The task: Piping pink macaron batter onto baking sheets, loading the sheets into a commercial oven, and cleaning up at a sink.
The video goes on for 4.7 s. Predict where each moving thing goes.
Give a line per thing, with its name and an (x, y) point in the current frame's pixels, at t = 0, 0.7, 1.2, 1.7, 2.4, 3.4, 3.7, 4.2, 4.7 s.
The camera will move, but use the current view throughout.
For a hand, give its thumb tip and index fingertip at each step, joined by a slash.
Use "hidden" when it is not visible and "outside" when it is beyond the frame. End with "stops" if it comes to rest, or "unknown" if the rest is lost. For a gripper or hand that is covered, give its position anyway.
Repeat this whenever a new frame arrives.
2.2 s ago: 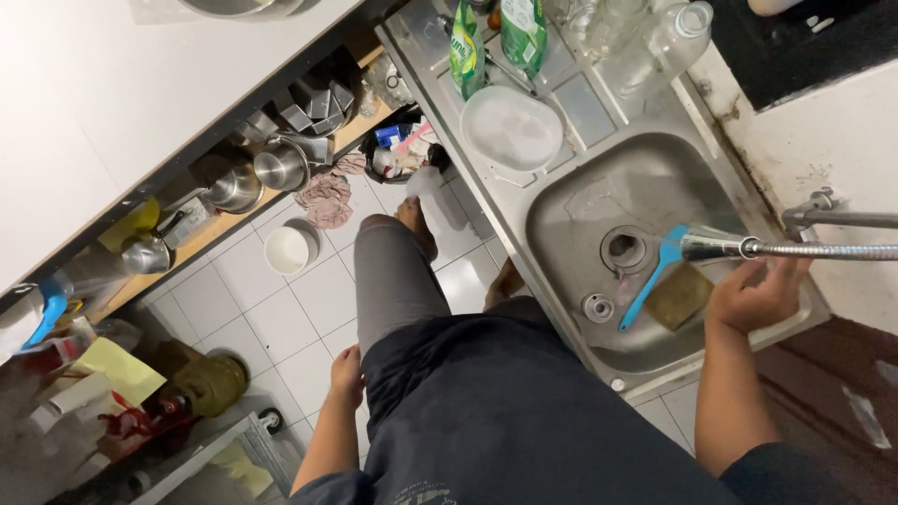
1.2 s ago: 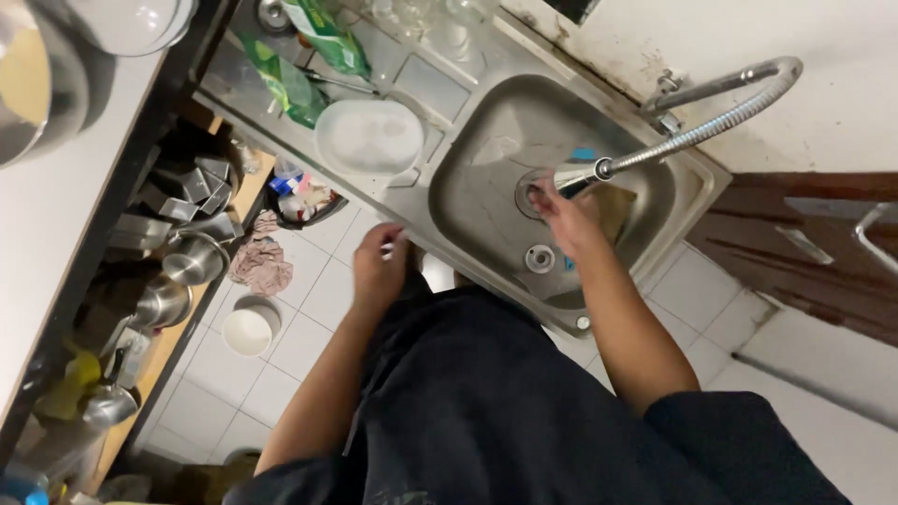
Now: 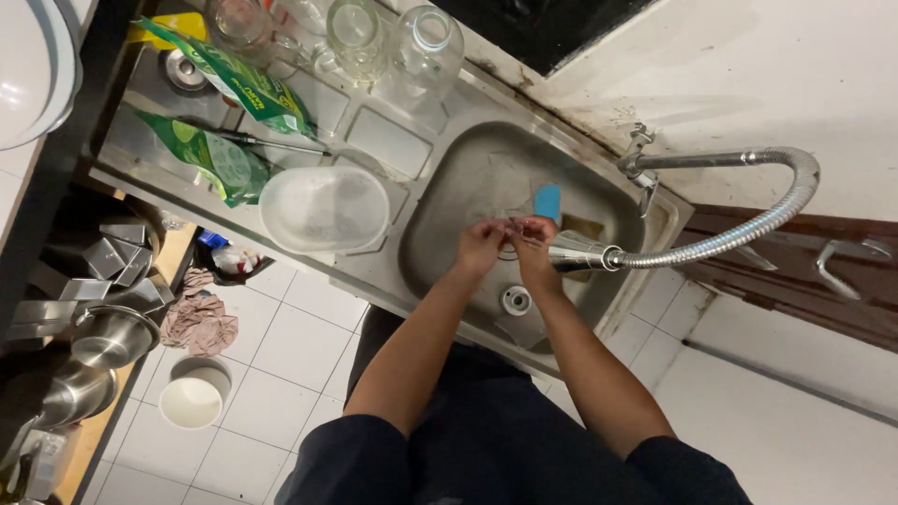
right hand: (504, 228)/(521, 218) (507, 238)/(519, 241) (501, 242)/(504, 241) (513, 237)/(519, 237) (518, 224)/(520, 231) (509, 240)/(521, 243) (506, 238)/(517, 241) (510, 243)/(525, 239) (516, 239)/(540, 249)

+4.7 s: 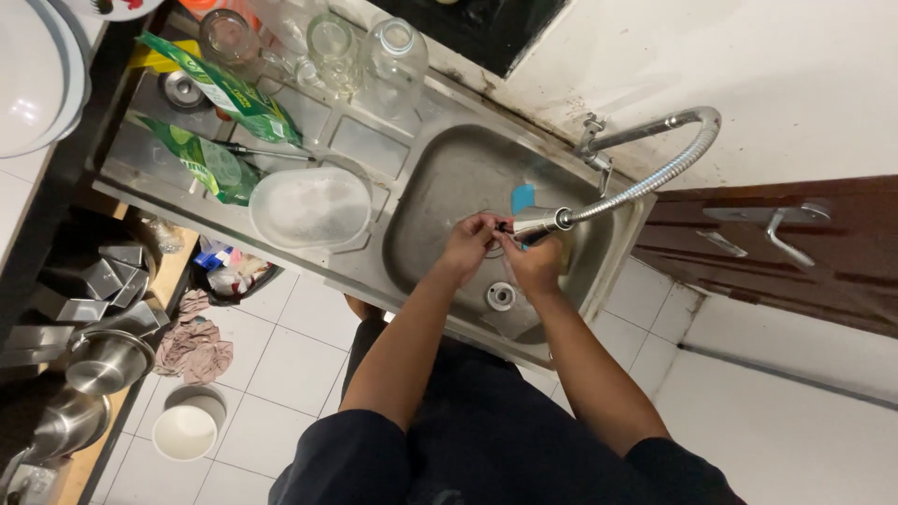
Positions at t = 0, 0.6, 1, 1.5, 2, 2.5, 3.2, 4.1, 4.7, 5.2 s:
left hand: (496, 219)/(503, 221) (510, 233)/(498, 221) (505, 231)/(499, 221) (507, 229)/(505, 222) (505, 234)/(503, 224) (495, 216)/(495, 215) (493, 222)/(491, 228) (495, 223)/(496, 223) (502, 242)/(500, 250) (439, 267)/(450, 260)
right hand: (489, 230)/(513, 239) (501, 228)/(515, 214) (507, 226)/(506, 228) (509, 228)/(502, 228) (514, 233)/(503, 227) (520, 243)/(515, 233) (544, 243)/(543, 225) (483, 215)/(496, 223) (527, 234)/(532, 236) (501, 276)/(505, 279)

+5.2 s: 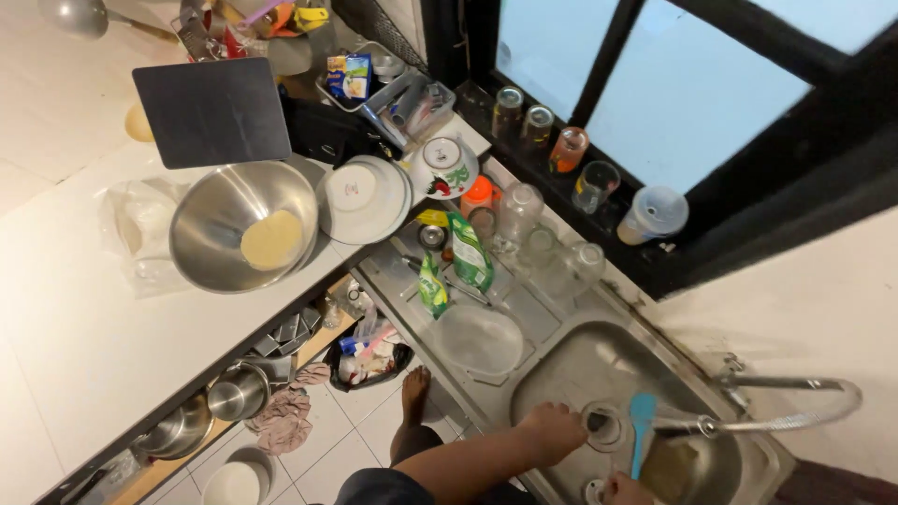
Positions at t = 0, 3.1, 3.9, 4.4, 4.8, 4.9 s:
left hand: (564, 441)/(574, 439) outside unknown

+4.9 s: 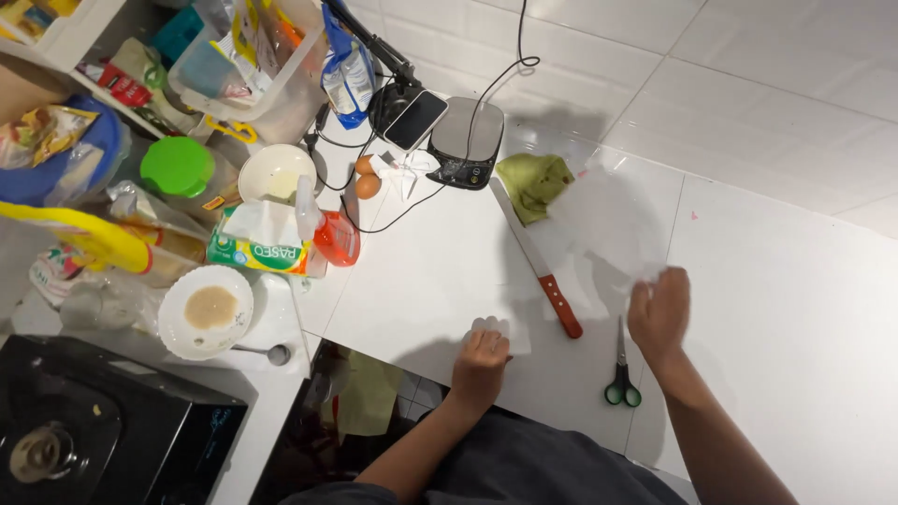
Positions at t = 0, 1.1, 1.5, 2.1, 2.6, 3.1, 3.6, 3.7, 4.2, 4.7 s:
white paper tissue: (612, 231) (528, 316) (624, 249) (607, 275) (585, 185) (702, 208) (686, 295) (705, 335) outside outside
left hand: (508, 354)/(501, 356) (526, 307)/(525, 284) (501, 276)/(495, 251) (490, 268)/(484, 249) (434, 284)/(426, 267) (424, 292)/(415, 273) (456, 297)/(455, 279) (494, 314)/(498, 298) outside outside
right hand: (640, 286)/(648, 282) (520, 336)/(541, 292) (624, 256)/(630, 244) (617, 281)/(614, 272) (584, 200)/(580, 187) (703, 221)/(710, 206) (684, 300)/(691, 297) (706, 331)/(703, 320) outside outside

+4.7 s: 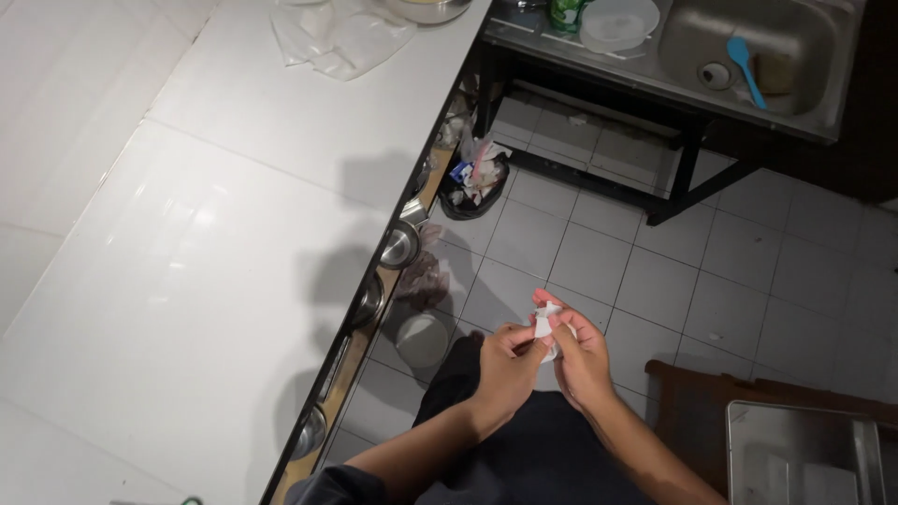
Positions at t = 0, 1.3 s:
white paper tissue: (546, 327) (540, 139)
left hand: (548, 339)/(555, 346) (493, 262)/(466, 275)
right hand: (549, 318)/(548, 315) (542, 132)/(536, 135)

